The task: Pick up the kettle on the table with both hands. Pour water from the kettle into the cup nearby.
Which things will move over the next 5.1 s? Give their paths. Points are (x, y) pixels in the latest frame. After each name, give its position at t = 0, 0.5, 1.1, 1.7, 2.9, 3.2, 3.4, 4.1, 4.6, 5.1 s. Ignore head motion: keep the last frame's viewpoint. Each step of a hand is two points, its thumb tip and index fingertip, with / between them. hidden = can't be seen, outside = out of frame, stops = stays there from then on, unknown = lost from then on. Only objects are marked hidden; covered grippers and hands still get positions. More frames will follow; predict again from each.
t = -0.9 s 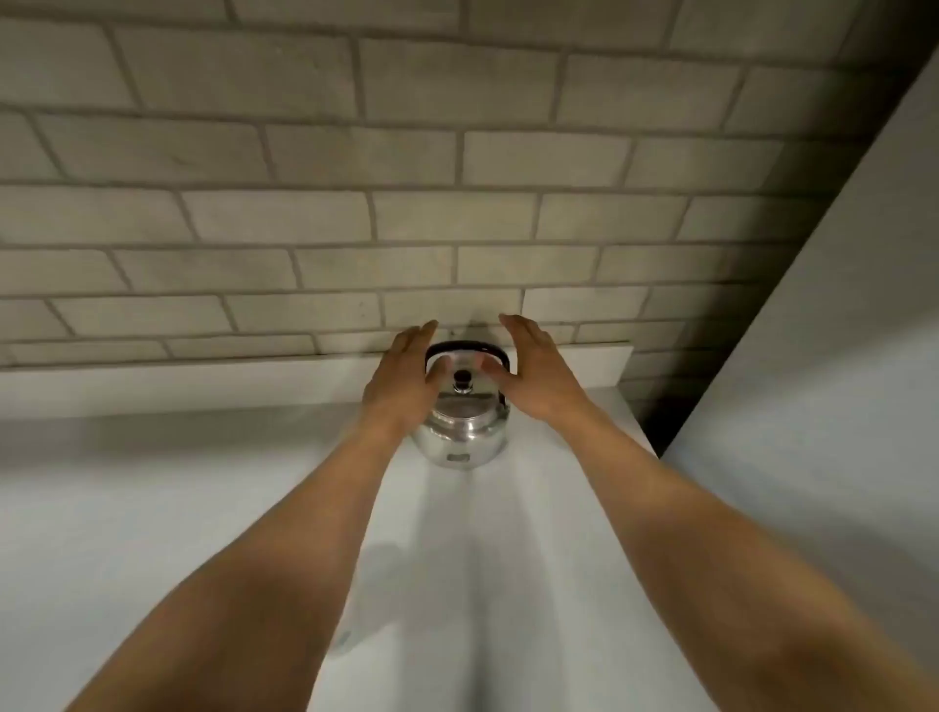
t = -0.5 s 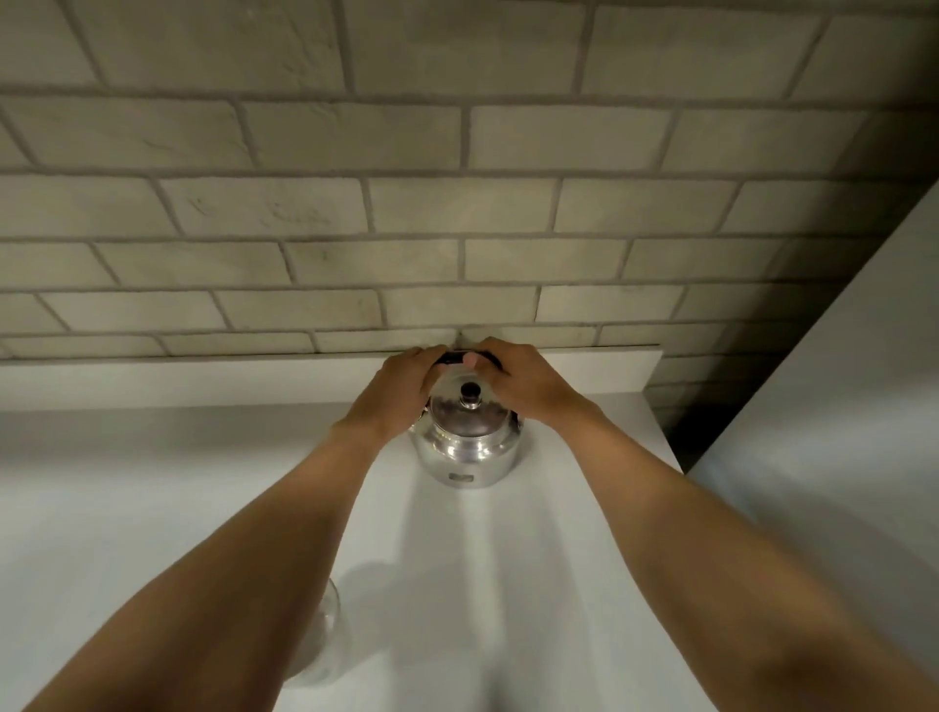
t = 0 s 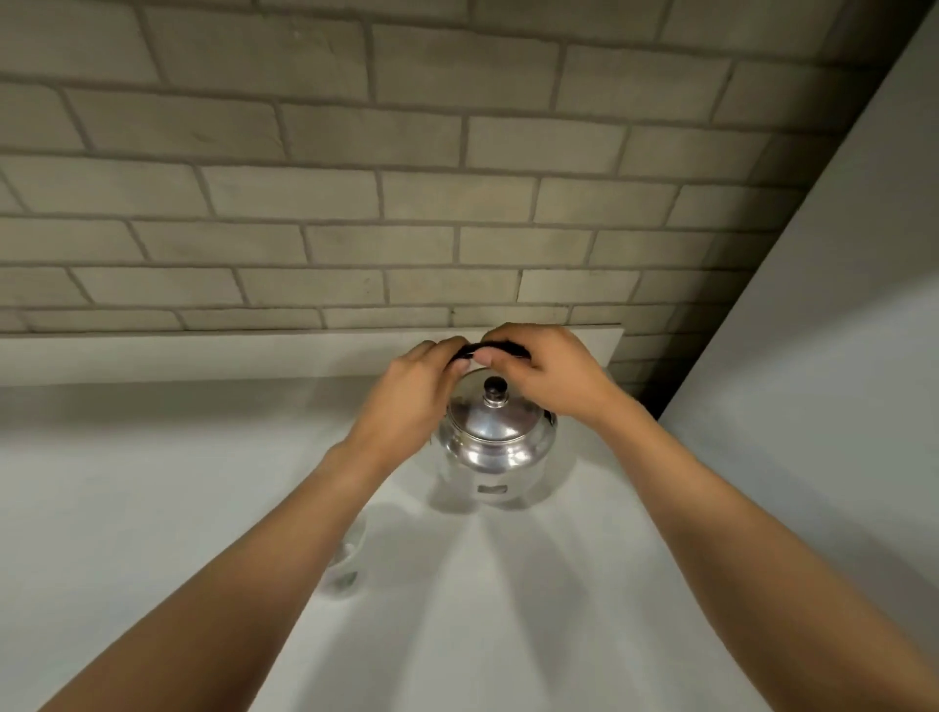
silver metal kettle with black handle: (494, 433) (492, 527) (464, 543) (457, 534) (472, 512) (471, 509) (469, 506) (464, 506) stops
left hand: (461, 359)/(469, 347) (494, 551)/(480, 489) (480, 551)/(436, 478) (455, 534)/(413, 472) (456, 522)/(419, 461) (452, 522)/(415, 462) (446, 519)/(413, 462) (438, 519)/(410, 462) stops
right hand: (481, 345)/(478, 354) (474, 427)/(473, 424) (407, 438)/(406, 421) (331, 459)/(348, 437) (308, 463)/(334, 445) (303, 459)/(332, 442) (298, 466)/(330, 451) (290, 468)/(320, 454) (287, 473)/(310, 455) (285, 476)/(314, 452)

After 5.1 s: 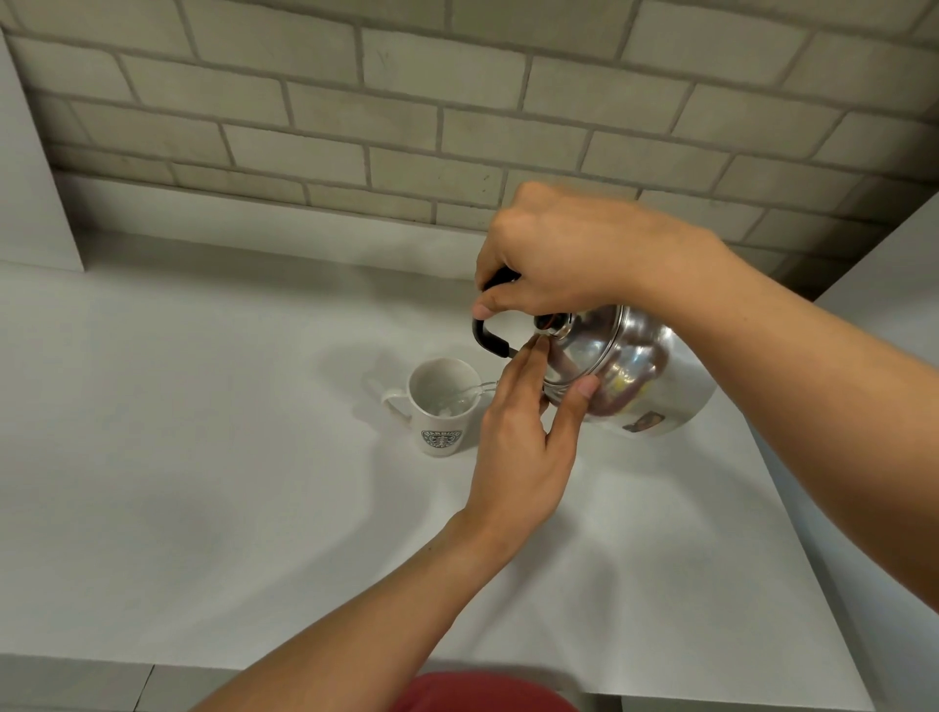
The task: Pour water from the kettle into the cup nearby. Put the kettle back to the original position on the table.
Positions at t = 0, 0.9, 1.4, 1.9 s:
silver metal kettle with black handle: (618, 357) (594, 393) (602, 395) (565, 314)
left hand: (582, 371)/(547, 331) (561, 379)/(527, 354) (578, 321)/(594, 294) (541, 248)/(552, 236)
right hand: (464, 307)/(481, 298) (580, 297)/(579, 278) (614, 317)/(613, 301) (630, 271)/(613, 257)

